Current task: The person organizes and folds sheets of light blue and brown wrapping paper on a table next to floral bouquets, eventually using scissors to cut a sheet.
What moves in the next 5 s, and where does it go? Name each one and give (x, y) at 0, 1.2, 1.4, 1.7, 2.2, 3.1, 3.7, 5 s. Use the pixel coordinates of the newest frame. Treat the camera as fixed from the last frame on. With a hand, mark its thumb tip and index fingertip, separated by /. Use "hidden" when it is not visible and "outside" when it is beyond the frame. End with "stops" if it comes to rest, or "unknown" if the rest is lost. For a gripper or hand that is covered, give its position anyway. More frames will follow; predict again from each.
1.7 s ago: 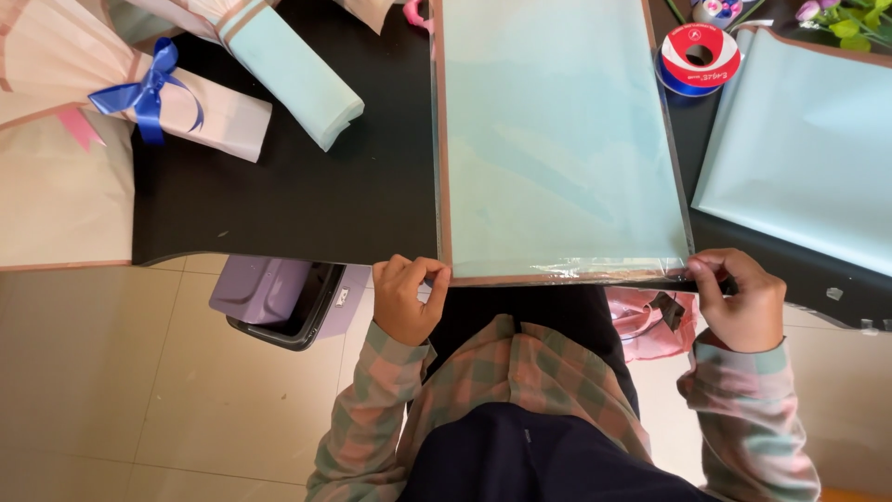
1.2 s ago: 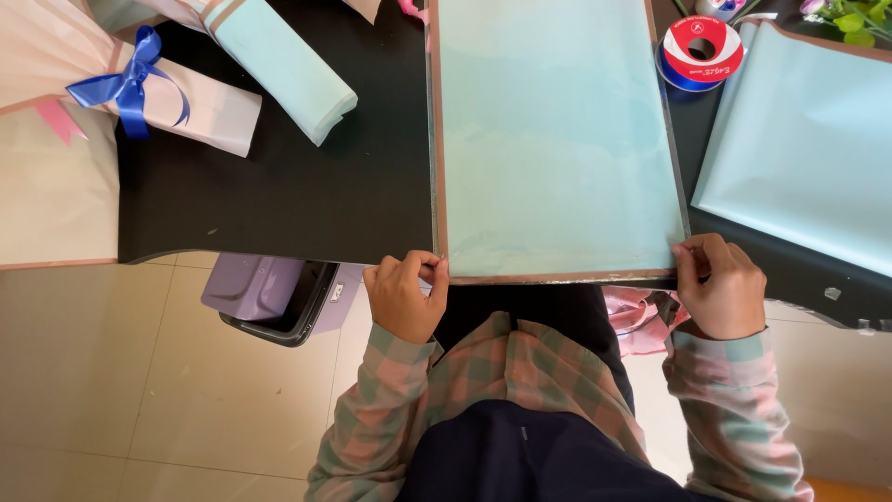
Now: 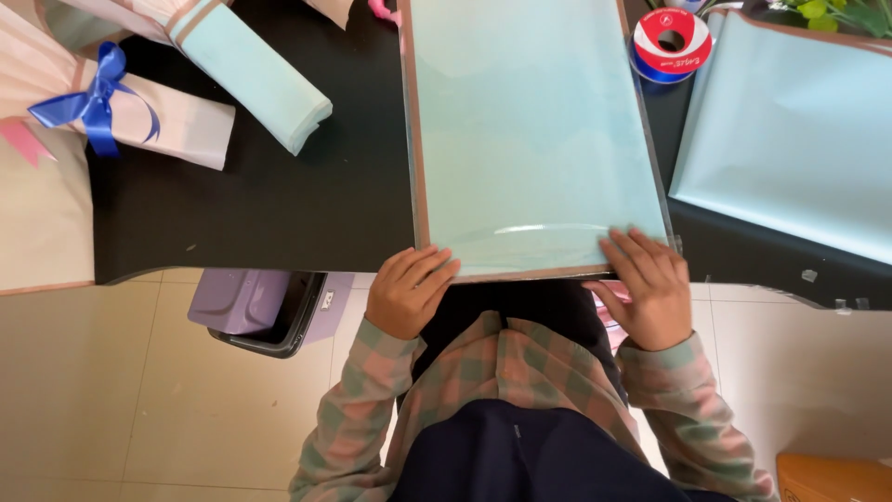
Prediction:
light blue wrapping paper pack in clear plastic: (527, 119) (542, 103) (525, 151) (520, 150) (530, 163) (513, 177) (518, 156) (514, 117)
left hand: (454, 272)/(460, 261) (452, 214)/(400, 156) (426, 191)/(409, 160) (408, 216)/(419, 210) (402, 216)/(416, 216) (417, 250)/(418, 229) (388, 212)/(402, 214) (391, 180)/(377, 215)
right hand: (583, 277)/(598, 243) (689, 284)/(671, 275) (645, 326)/(653, 310) (656, 284)/(725, 243) (658, 217)/(642, 199) (620, 246)/(617, 224) (640, 206)/(625, 200) (630, 182)/(647, 166)

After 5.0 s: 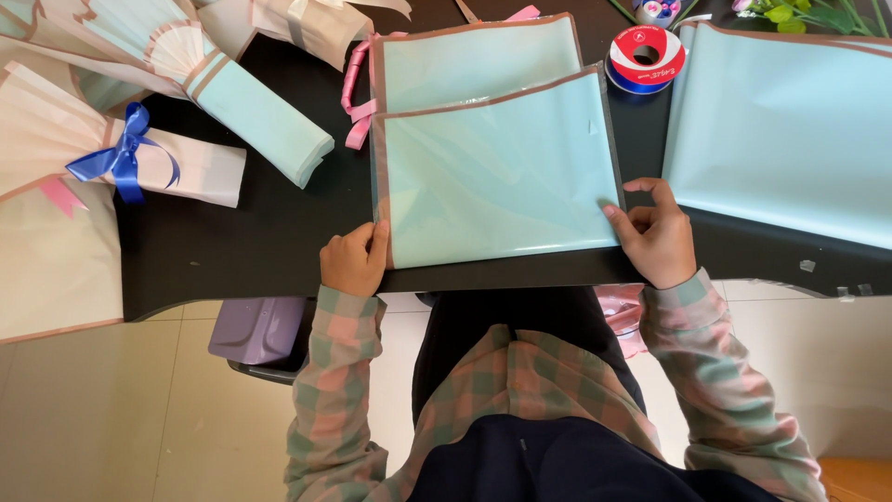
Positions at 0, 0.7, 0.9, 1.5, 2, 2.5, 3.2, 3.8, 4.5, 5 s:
light blue wrapping paper pack in clear plastic: (495, 156) (490, 157) (491, 159) (492, 157) (491, 160) (497, 164) (517, 235) (505, 267) (506, 205) (500, 174)
left hand: (382, 224)/(371, 259) (366, 230)/(361, 225) (368, 241)/(362, 232) (379, 256)/(368, 242) (414, 285)/(385, 241) (405, 273)/(385, 244) (392, 263)/(396, 253) (387, 263)/(400, 263) (395, 245)/(383, 259) (403, 222)/(368, 206)
right hand: (615, 210)/(629, 193) (622, 239)/(639, 212) (617, 246)/(633, 213) (622, 239)/(627, 208) (612, 258)/(610, 227) (631, 250)/(621, 239) (669, 334)/(676, 315) (614, 257)/(599, 237) (616, 227)/(620, 221) (598, 210)/(618, 216)

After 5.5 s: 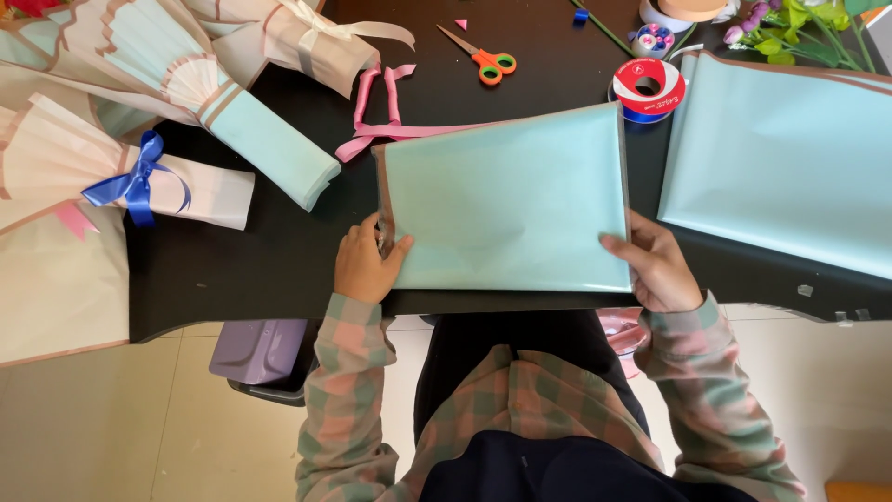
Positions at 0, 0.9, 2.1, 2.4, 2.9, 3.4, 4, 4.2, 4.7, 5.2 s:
light blue wrapping paper pack in clear plastic: (505, 202) outside outside stops
light blue wrapping sheet with brown border: (783, 160) (783, 160) (783, 160) (772, 148) (796, 193) (819, 132) (700, 107) (643, 84) (510, 151) (500, 159)
left hand: (410, 239)/(377, 220) outside (560, 145)/(558, 106) (648, 215)/(632, 183) (651, 205)/(636, 184) (656, 123)/(658, 112) (499, 19)/(493, 9) outside (371, 39)/(364, 39) (424, 107)/(394, 83)
right hand: (600, 236)/(602, 199) outside (607, 129)/(605, 98) (664, 241)/(676, 195) (645, 245)/(639, 229) (761, 230)/(831, 202) (763, 166)/(765, 163) (749, 108)/(760, 80) (601, 57)/(600, 62) (582, 113)/(592, 129)

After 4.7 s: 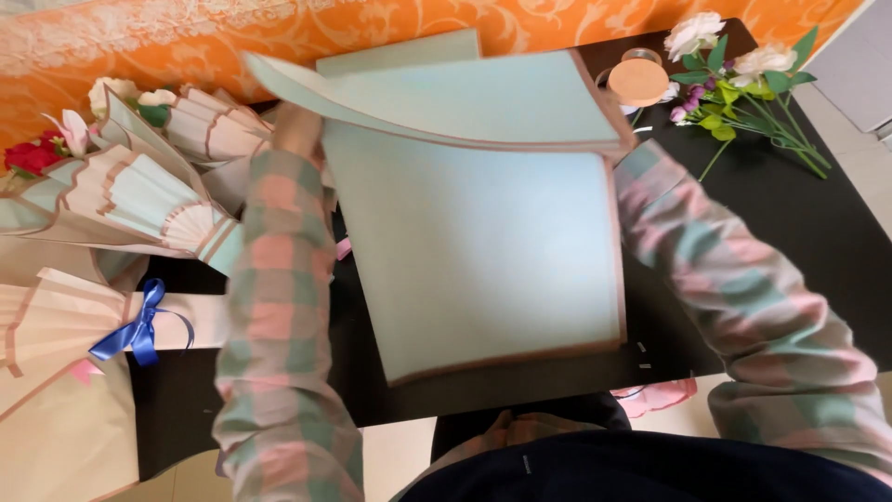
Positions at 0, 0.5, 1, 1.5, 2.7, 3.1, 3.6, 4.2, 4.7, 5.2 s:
light blue wrapping sheet with brown border: (481, 195) (471, 199) (461, 187) (481, 195) (470, 316) (450, 275) (416, 225) (441, 226) (469, 231) (401, 253)
left hand: (340, 103)/(334, 103) (396, 158)/(366, 139) (377, 176)/(357, 155) (495, 225)/(485, 186) (439, 193)/(436, 148) (399, 206)/(432, 193) (301, 222)/(308, 205) (277, 255)/(253, 221) (461, 342)/(454, 285) (546, 416)/(545, 332)
right hand: (556, 99)/(555, 103) (547, 148)/(558, 162) (545, 162)/(556, 142) (546, 169)/(549, 137) (391, 150)/(405, 95) (390, 179)/(368, 86) (527, 96)/(540, 107) (645, 109)/(656, 56) (629, 73)/(641, 65) (439, 127)/(445, 88)

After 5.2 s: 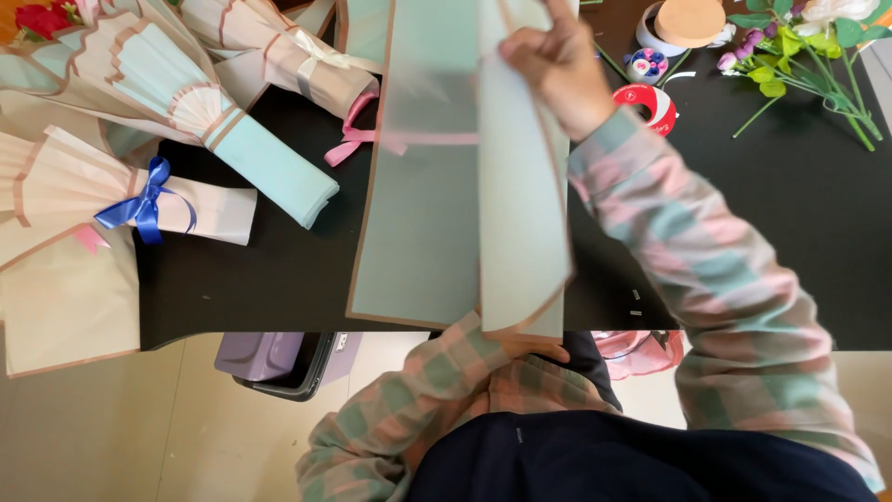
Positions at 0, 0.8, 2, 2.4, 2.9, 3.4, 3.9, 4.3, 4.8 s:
light blue wrapping sheet with brown border: (467, 160) (487, 173) (474, 165) (471, 174) (435, 156) (401, 188) (451, 151) (455, 146) (463, 157)
left hand: (561, 362)/(572, 284) (587, 339)/(617, 327) (390, 154)/(382, 149) (410, 206)/(374, 153) (486, 154)/(427, 82) (327, 145)/(313, 85) (345, 173)/(314, 115) (361, 164)/(314, 112) (458, 238)/(430, 171)
right hand: (503, 48)/(517, 3) (567, 144)/(580, 134) (553, 120)/(555, 85) (533, 136)/(526, 101) (491, 156)/(441, 124) (493, 117)/(464, 113) (546, 68)/outside (537, 84)/(544, 36) (528, 92)/(506, 88)

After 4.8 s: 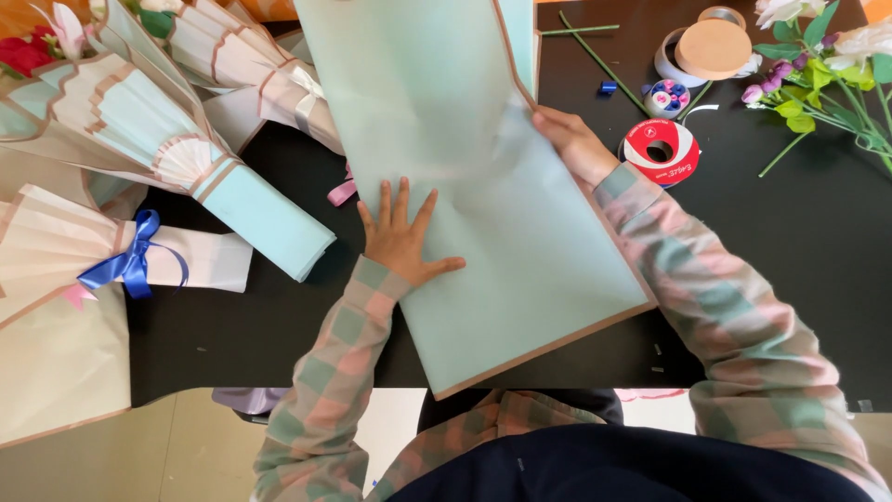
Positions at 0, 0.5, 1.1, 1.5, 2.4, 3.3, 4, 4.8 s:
light blue wrapping sheet with brown border: (467, 181) (472, 188) (458, 171) (502, 188) (519, 202) (488, 212) (503, 198) (507, 197)
orange-handled scissors: hidden hidden (602, 140) (697, 211) (691, 237) (706, 306) (669, 291) (643, 290)
left hand: (462, 264)/(433, 194) (473, 258)/(437, 200) (443, 224)/(398, 185) (429, 193)/(429, 165) (453, 189)/(435, 146) (583, 307)/(568, 299) (572, 305)/(570, 296) (589, 322)/(579, 301)
right hand: (534, 117)/(511, 111) (512, 130)/(520, 124) (622, 152)/(608, 143) (723, 225)/(703, 215) (691, 272)/(685, 244) (682, 337)/(668, 304) (607, 299)/(636, 286) (581, 309)/(605, 288)

